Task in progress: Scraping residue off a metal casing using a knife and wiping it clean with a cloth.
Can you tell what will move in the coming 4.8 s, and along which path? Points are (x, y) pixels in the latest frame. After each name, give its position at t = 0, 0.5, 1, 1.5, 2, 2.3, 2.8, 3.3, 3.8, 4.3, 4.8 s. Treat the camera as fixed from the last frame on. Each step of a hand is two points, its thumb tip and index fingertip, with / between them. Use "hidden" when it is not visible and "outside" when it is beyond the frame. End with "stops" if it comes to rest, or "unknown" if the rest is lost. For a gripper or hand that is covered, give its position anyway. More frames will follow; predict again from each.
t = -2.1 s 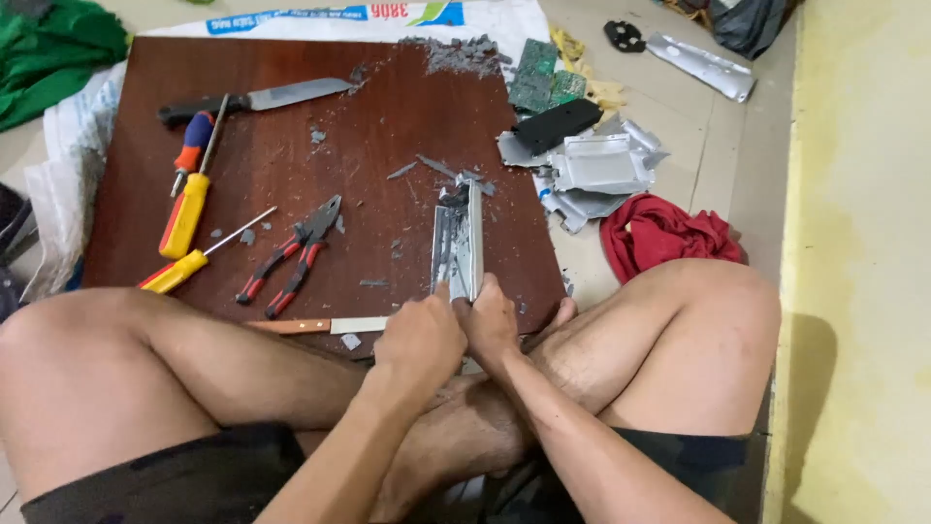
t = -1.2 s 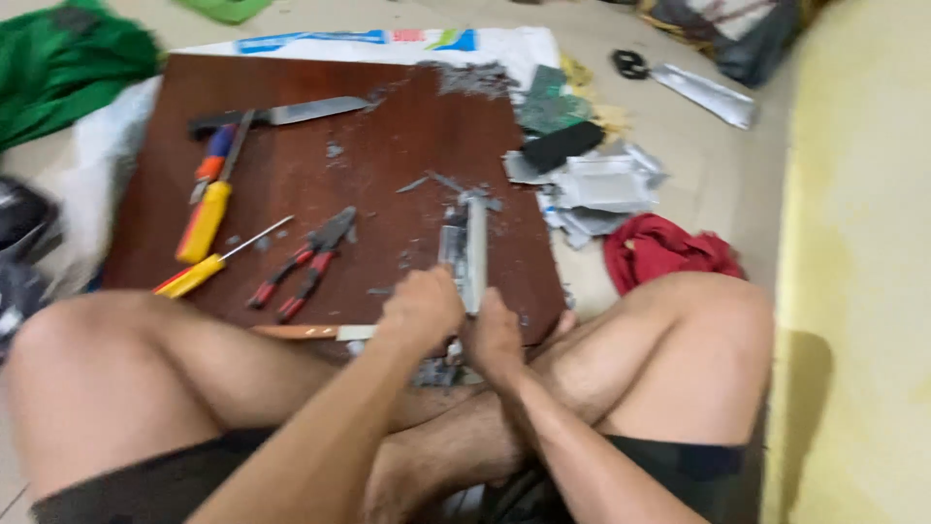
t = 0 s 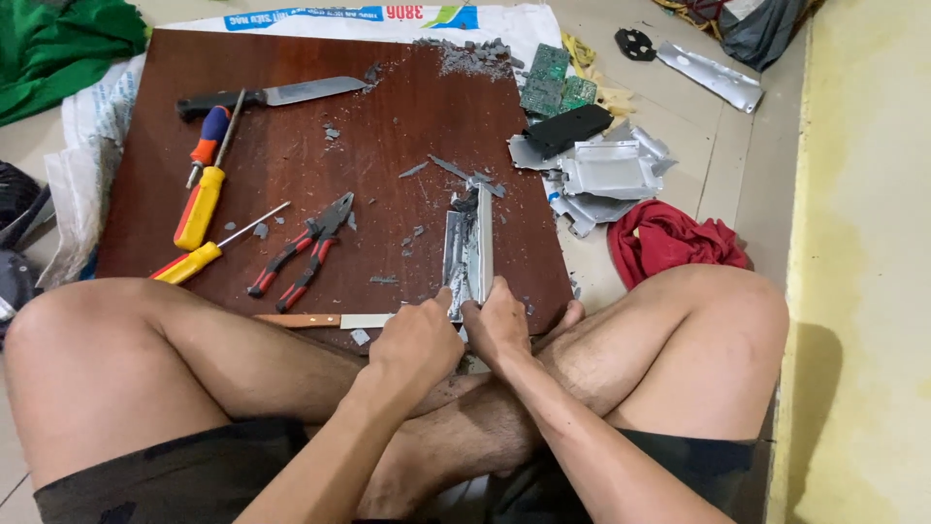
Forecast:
long blue-handled screwdriver: (447, 287) (455, 277) (459, 234) (454, 280) (454, 275) (459, 264) (447, 280) (447, 268) (453, 265) (459, 260) (464, 267)
left hand: (440, 332)/(443, 296) (453, 322)/(452, 289) (461, 267)/(455, 256) (462, 317)/(449, 293) (464, 309)/(450, 286) (465, 302)/(456, 275) (460, 310)/(443, 305) (454, 305)/(442, 283) (461, 307)/(450, 277) (463, 286)/(451, 295) (461, 299)/(458, 283)
right hand: (472, 305)/(479, 299) (475, 298)/(483, 291) (473, 296)/(481, 292) (472, 301)/(480, 299) (471, 301)/(480, 297) (480, 296)/(488, 290) (467, 302)/(480, 295) (471, 307)/(478, 302) (472, 307)/(482, 302) (475, 312)/(490, 302) (488, 294)/(491, 296)

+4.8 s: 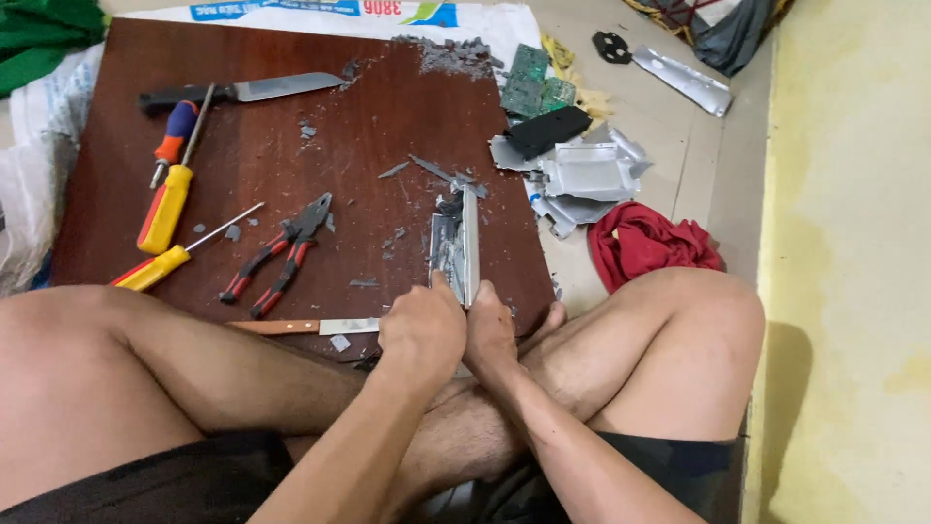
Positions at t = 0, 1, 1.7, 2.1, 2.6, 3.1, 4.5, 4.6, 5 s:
silver metal casing: (454, 250) (457, 252) (457, 243) (457, 242) (478, 243) (463, 237) (475, 262) (476, 262) (467, 269)
long blue-handled screwdriver: (439, 271) (447, 246) (447, 242) (446, 253) (314, 279) (287, 261) stops
red and black pliers: (284, 249) (284, 249) (284, 249) (284, 249) (284, 249) (283, 249) (252, 143) (257, 136) (328, 242)
left hand: (437, 304)/(433, 288) (435, 280)/(438, 256) (435, 274)/(435, 259) (438, 280)/(435, 263) (307, 283)/(299, 288) (287, 254)/(254, 254) (255, 157)/(218, 139) (258, 156)/(218, 128) (306, 253)/(296, 236)
right hand: (464, 299)/(467, 300) (454, 308)/(467, 309) (457, 298)/(469, 297) (458, 297)/(472, 293) (464, 273)/(513, 252) (444, 284)/(505, 221) (500, 316)/(495, 227) (503, 314)/(496, 225) (497, 312)/(477, 227)

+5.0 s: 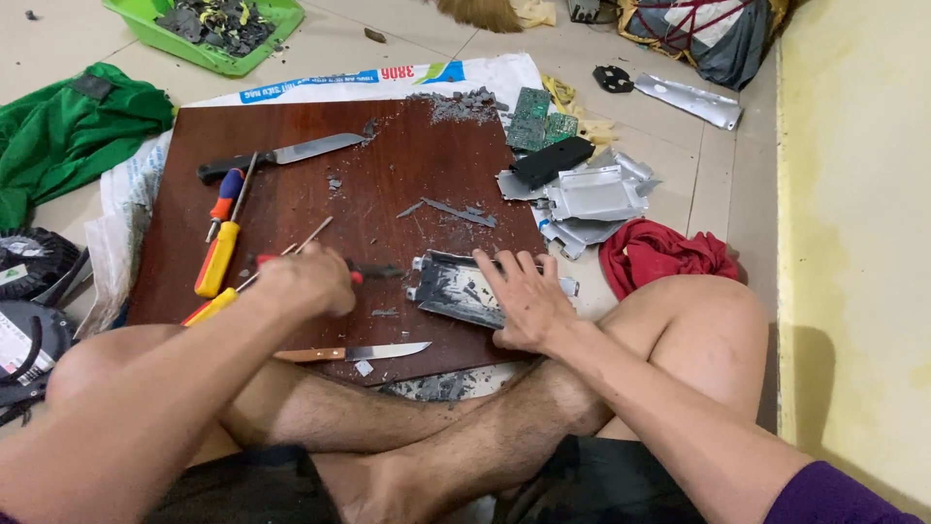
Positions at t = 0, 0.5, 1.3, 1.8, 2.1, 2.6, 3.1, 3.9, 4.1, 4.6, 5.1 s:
silver metal casing: (473, 291) (463, 293) (468, 285) (475, 261) (481, 274) (470, 281) (472, 287) (477, 284) (475, 287) stops
long blue-handled screwdriver: (294, 253) (294, 253) (294, 253) (294, 253) (294, 253) (294, 253) (261, 265) (294, 249) (402, 332) (459, 342) (459, 338)
red and black pliers: (343, 272) (353, 290) (371, 285) (371, 289) (352, 297) (297, 267) (296, 285) stops
left hand: (330, 287)/(322, 273) (345, 305)/(333, 300) (355, 304)/(347, 297) (357, 317)/(349, 317) (340, 328)/(339, 323) (312, 286)/(291, 265) (247, 295)/(232, 292) (289, 286)/(266, 284) (382, 351)/(373, 357) (419, 377)/(412, 373) (414, 382)/(412, 368)
right hand: (504, 330)/(479, 252) (494, 331)/(466, 250) (483, 320)/(473, 239) (515, 291)/(484, 207) (513, 302)/(491, 232) (471, 320)/(483, 248) (441, 317)/(475, 256) (443, 309)/(464, 252) (446, 315)/(468, 256) (451, 317)/(469, 258) (454, 322)/(467, 259)

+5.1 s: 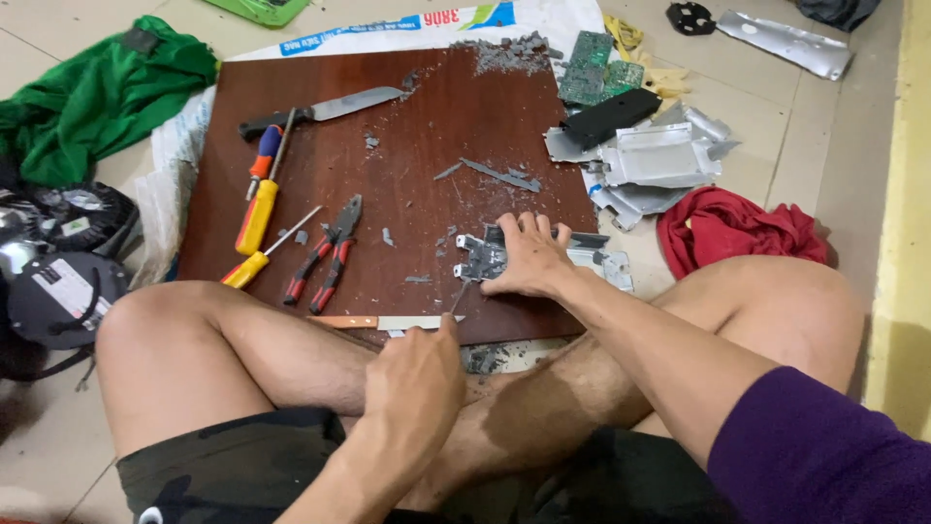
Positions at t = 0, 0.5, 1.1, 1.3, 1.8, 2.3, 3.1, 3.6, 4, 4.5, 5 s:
long blue-handled screwdriver: (451, 314) (444, 315) (448, 297) (461, 273) (439, 293) (443, 284) (440, 293) (444, 287) (451, 266) (449, 283) (451, 279)
left hand: (439, 351)/(439, 336) (426, 375)/(436, 316) (427, 344)/(443, 300) (438, 316)/(459, 278) (422, 338)/(430, 303) (423, 331)/(443, 296) (421, 340)/(440, 302) (434, 329)/(446, 293) (446, 300)/(451, 277) (441, 314)/(442, 304) (442, 319)/(450, 290)
right hand: (488, 291)/(503, 226) (489, 285)/(508, 233) (482, 271)/(516, 224) (479, 271)/(516, 223) (491, 277)/(515, 220) (477, 275)/(513, 225) stops

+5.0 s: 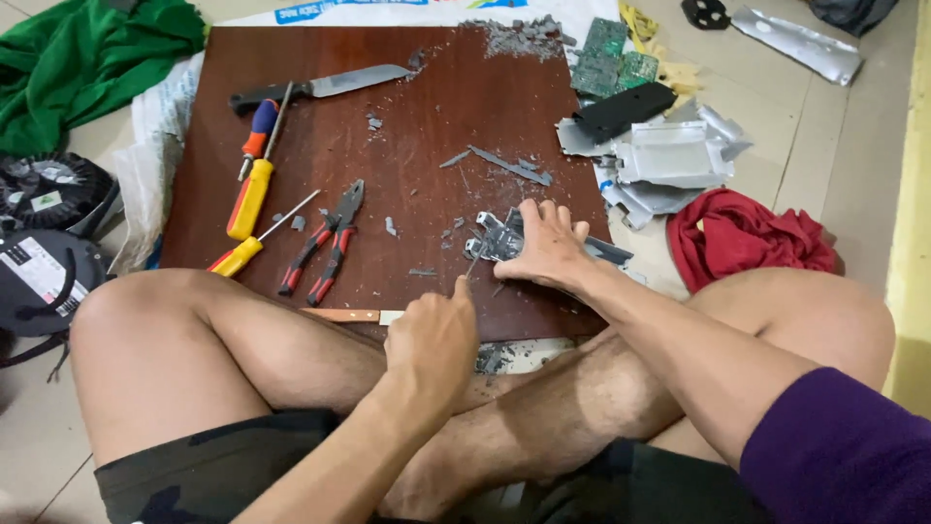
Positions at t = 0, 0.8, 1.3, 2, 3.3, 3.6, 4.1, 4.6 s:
long blue-handled screwdriver: (465, 277) (463, 276) (476, 250) (479, 263) (469, 249) (479, 244) (491, 237) (456, 261)
left hand: (450, 315)/(458, 283) (434, 317)/(455, 281) (456, 274)/(465, 264) (460, 301)/(473, 270) (455, 287)/(459, 261) (476, 270)/(469, 259) (488, 264)/(482, 249) (439, 296)/(453, 271)
right hand: (487, 271)/(524, 218) (490, 270)/(525, 216) (491, 268)/(524, 214) (492, 267)/(526, 214) (491, 268)/(521, 214) (492, 261)/(528, 212) (503, 256)/(528, 211) (489, 277)/(520, 224)

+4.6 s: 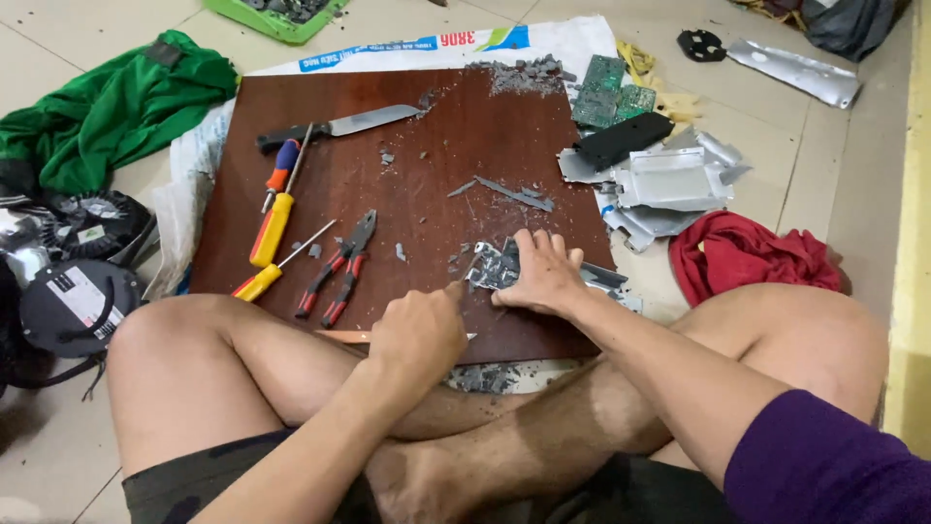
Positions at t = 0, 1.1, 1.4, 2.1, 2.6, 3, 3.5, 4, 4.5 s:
silver metal casing: (518, 271) (515, 276) (512, 276) (513, 275) (512, 277) (510, 277) (541, 293) (474, 289) (473, 283)
long blue-handled screwdriver: (460, 284) (468, 280) (462, 296) (471, 290) (466, 315) (467, 294) (456, 295) (463, 308) (475, 311)
left hand: (445, 318)/(457, 294) (459, 319)/(460, 293) (448, 326)/(454, 314) (455, 331)/(464, 302) (443, 352)/(463, 328) (455, 325)/(463, 316) (441, 318)/(456, 299) (454, 337)/(463, 319) (479, 339)/(478, 319)
right hand: (492, 299)/(520, 248) (487, 304)/(510, 251) (485, 307)/(511, 250) (483, 302)/(512, 251) (483, 305)/(512, 251) (482, 309)/(508, 249) (526, 277)/(553, 244) (497, 300)/(517, 307) (499, 291)/(513, 293)

